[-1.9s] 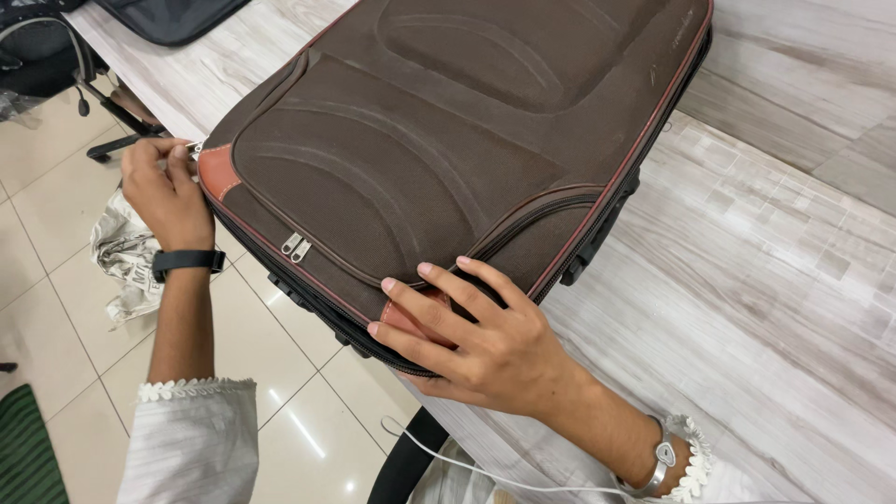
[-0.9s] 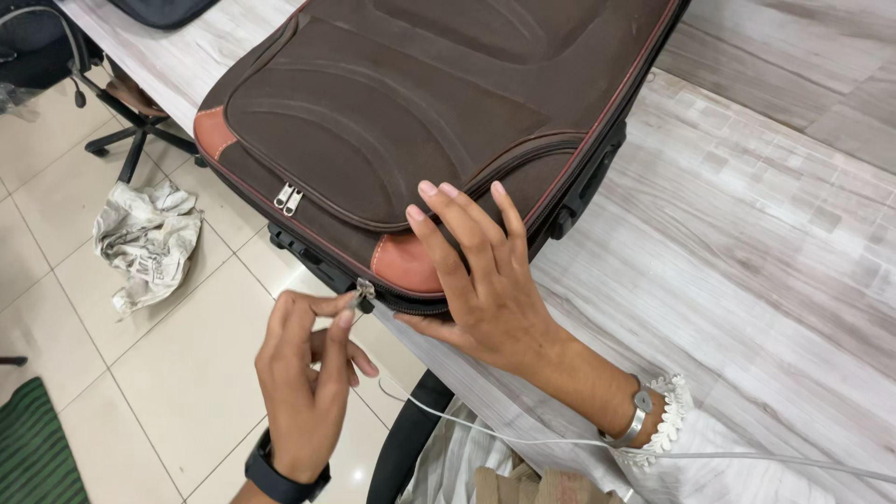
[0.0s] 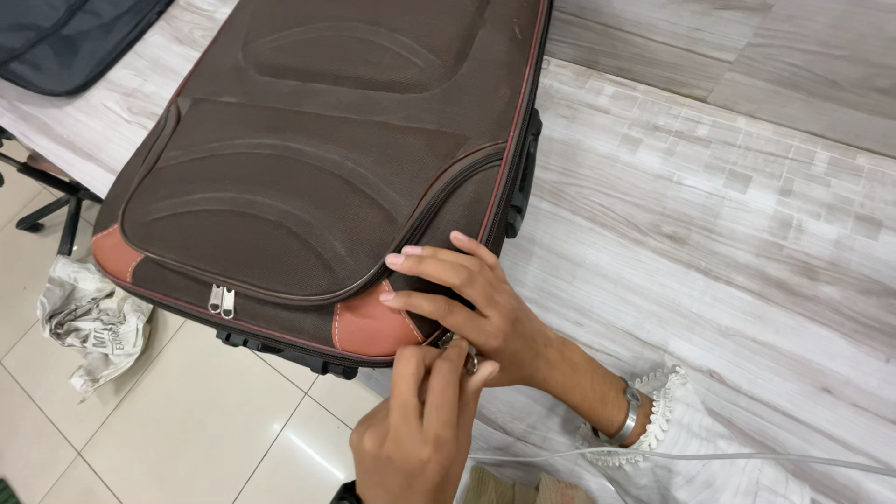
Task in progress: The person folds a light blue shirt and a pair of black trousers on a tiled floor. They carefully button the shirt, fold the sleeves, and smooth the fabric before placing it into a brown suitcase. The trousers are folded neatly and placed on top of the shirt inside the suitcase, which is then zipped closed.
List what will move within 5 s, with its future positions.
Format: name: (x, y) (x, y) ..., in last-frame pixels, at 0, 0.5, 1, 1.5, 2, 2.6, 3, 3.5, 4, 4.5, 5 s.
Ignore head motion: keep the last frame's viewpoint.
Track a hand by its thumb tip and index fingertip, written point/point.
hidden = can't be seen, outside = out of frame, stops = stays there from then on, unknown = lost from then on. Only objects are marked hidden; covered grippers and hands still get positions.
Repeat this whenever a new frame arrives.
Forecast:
brown suitcase: (343, 147) (341, 133) (351, 119) (352, 116) (353, 118) (354, 121) (349, 123) (347, 127) (348, 125) (344, 135) (413, 154)
left hand: (485, 367)/(451, 345) (546, 119)/(522, 108) (535, 117)/(532, 113) (530, 117)/(529, 113) (530, 119)/(527, 117) (529, 122)/(527, 119) (535, 124)/(533, 122) (532, 127)/(535, 124) (536, 131)/(536, 88) (506, 182)/(504, 87) (520, 328)/(589, 236)
right hand: (410, 353)/(387, 306) (422, 368)/(385, 308) (446, 360)/(464, 337) (436, 351)/(432, 344) (454, 358)/(465, 339) (466, 336)/(478, 328) (500, 270)/(527, 266) (519, 204)/(542, 204) (517, 202)/(532, 214) (496, 247)/(512, 262) (688, 121)/(696, 140)

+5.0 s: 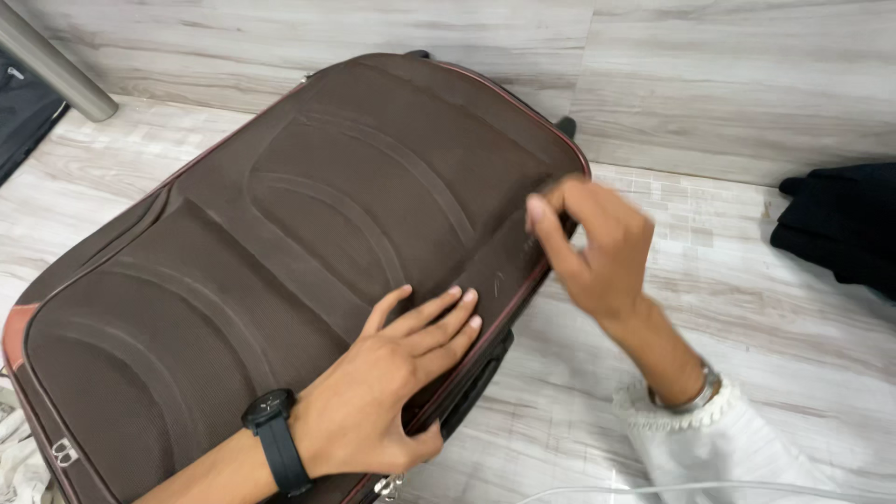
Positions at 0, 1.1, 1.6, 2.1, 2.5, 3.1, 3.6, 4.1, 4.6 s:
brown suitcase: (294, 287) (454, 242) (430, 261) (447, 278) (432, 286) (445, 255) (448, 256) (448, 256) (438, 248)
left hand: (430, 427)/(474, 324) (481, 294)/(500, 262) (561, 71)/(513, 65) (591, 152)/(543, 137) (579, 146)/(538, 155) (548, 62)/(506, 82) (555, 58)/(529, 58) (583, 72)/(574, 73) (567, 59)/(547, 73)
right hand: (527, 216)/(540, 226) (743, 238)/(771, 208) (696, 212)/(736, 188) (619, 165)/(602, 173) (604, 131)/(571, 150) (584, 56)/(571, 68) (601, 55)/(582, 75) (600, 61)/(586, 66) (600, 52)/(596, 55)

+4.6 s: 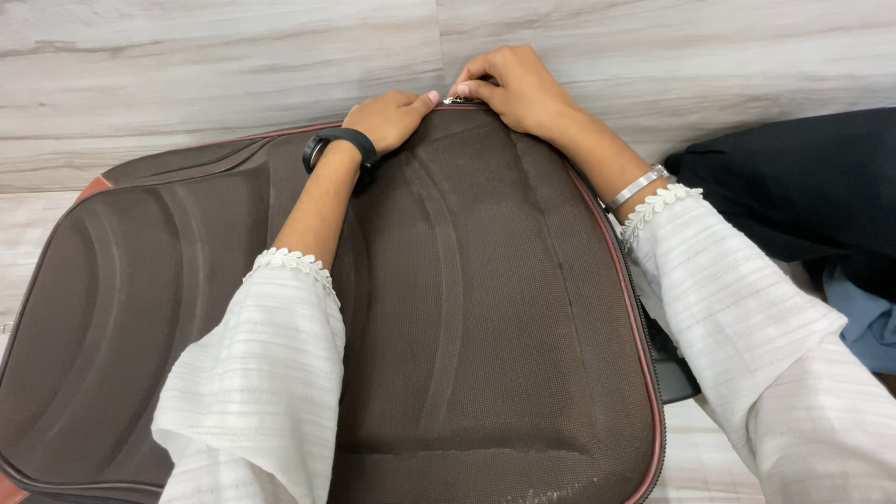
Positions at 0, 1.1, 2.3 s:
right hand: (459, 88)/(459, 90) (493, 81)/(489, 80) (567, 133)/(574, 133)

